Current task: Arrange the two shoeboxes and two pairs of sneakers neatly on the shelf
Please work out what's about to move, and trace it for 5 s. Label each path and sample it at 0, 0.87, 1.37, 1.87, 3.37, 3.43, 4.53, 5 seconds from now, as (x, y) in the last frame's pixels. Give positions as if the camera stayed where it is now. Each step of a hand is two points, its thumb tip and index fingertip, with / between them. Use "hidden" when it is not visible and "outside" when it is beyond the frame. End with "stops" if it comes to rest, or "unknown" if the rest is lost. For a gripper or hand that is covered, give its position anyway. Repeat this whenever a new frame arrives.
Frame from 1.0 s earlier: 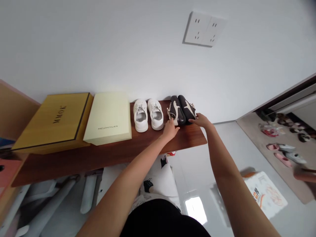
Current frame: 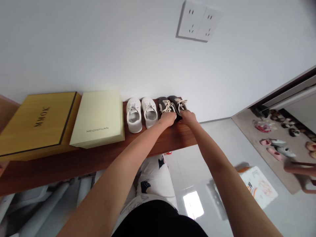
mustard yellow MMOK shoebox: (39, 124) (39, 124) (39, 124) (39, 124) (40, 126) (24, 129) (38, 127) (38, 127)
left hand: (172, 123)/(174, 119) (154, 144)/(157, 140) (85, 155)/(81, 151) (111, 147)/(80, 138) unknown
right hand: (180, 122)/(180, 116) (167, 134)/(166, 129) (120, 149)/(122, 141) (111, 143)/(110, 143) (56, 142)/(71, 135) (56, 146)/(65, 141) (146, 126)/(150, 121) (161, 126)/(162, 126)

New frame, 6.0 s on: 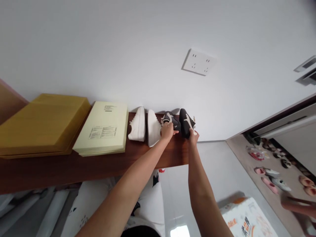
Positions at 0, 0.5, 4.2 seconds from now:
mustard yellow MMOK shoebox: (42, 125) (42, 125) (26, 126)
black sneaker with beige stripe: (171, 122) (173, 130) (173, 130)
left hand: (171, 125)/(172, 125) (159, 156)/(159, 146) outside/(7, 137)
right hand: (189, 129)/(192, 129) (191, 139)/(195, 138) (9, 139)/(54, 124)

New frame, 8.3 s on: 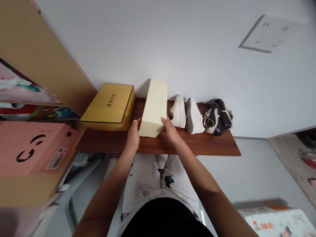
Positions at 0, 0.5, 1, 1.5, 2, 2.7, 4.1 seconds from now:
cream shoebox: (154, 108) (157, 108) (149, 113) (148, 110) stops
white sneaker: (194, 117) (194, 117) (194, 117) (194, 117) (194, 117) (194, 117) (187, 112)
left hand: (136, 120)/(142, 120) (139, 123)/(141, 123) (136, 123)/(133, 120) (135, 121)/(132, 118) (136, 127)/(127, 123) (184, 124)/(175, 121) (177, 125)/(177, 120)

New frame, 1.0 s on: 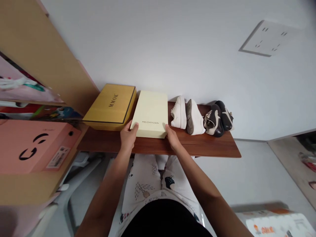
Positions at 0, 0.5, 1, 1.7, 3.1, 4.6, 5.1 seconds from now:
white sneaker: (195, 118) (195, 118) (195, 118) (195, 118) (188, 113) stops
black sneaker with beige stripe: (214, 120) (214, 120) (214, 120) (214, 120) (214, 120) (212, 117) (206, 115)
left hand: (138, 124)/(134, 121) (136, 121)/(133, 118) (138, 127)/(129, 123) (185, 125)/(176, 122) (178, 126)/(177, 121) (217, 134)/(213, 131) (213, 131)/(212, 127)

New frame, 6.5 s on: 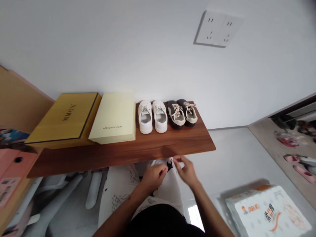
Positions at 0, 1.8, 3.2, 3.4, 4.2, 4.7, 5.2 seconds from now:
cream shoebox: (115, 117) (115, 117) (115, 117) (115, 117) (116, 124) (114, 121) (108, 123)
black sneaker with beige stripe: (175, 114) (182, 112) stops
black sneaker with beige stripe: (189, 112) (196, 109) stops
left hand: (164, 170)/(167, 173) (182, 127)/(178, 120) (150, 136)/(146, 130) (128, 150)/(123, 145) (101, 147)/(95, 139) (96, 142)/(99, 138) unknown
right hand: (174, 162)/(172, 161) (202, 117)/(201, 116) (179, 133)/(185, 131) (165, 139)/(171, 132) (142, 133)/(141, 128) (129, 134)/(135, 124) (78, 134)/(88, 131)

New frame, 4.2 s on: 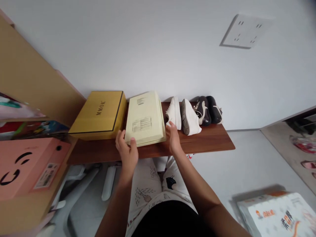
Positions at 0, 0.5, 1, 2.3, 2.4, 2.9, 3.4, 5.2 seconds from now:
mustard yellow MMOK shoebox: (99, 115) (99, 115) (97, 115) (109, 116) (108, 116) (108, 117) (108, 117) hidden
left hand: (135, 138)/(128, 131) (128, 135)/(128, 132) unknown
right hand: (168, 128)/(164, 124) (158, 128)/(161, 120) (110, 127)/(115, 125) (142, 160)/(142, 161) (142, 145)/(142, 145) (141, 161)/(140, 159) (156, 173)/(153, 173) unknown

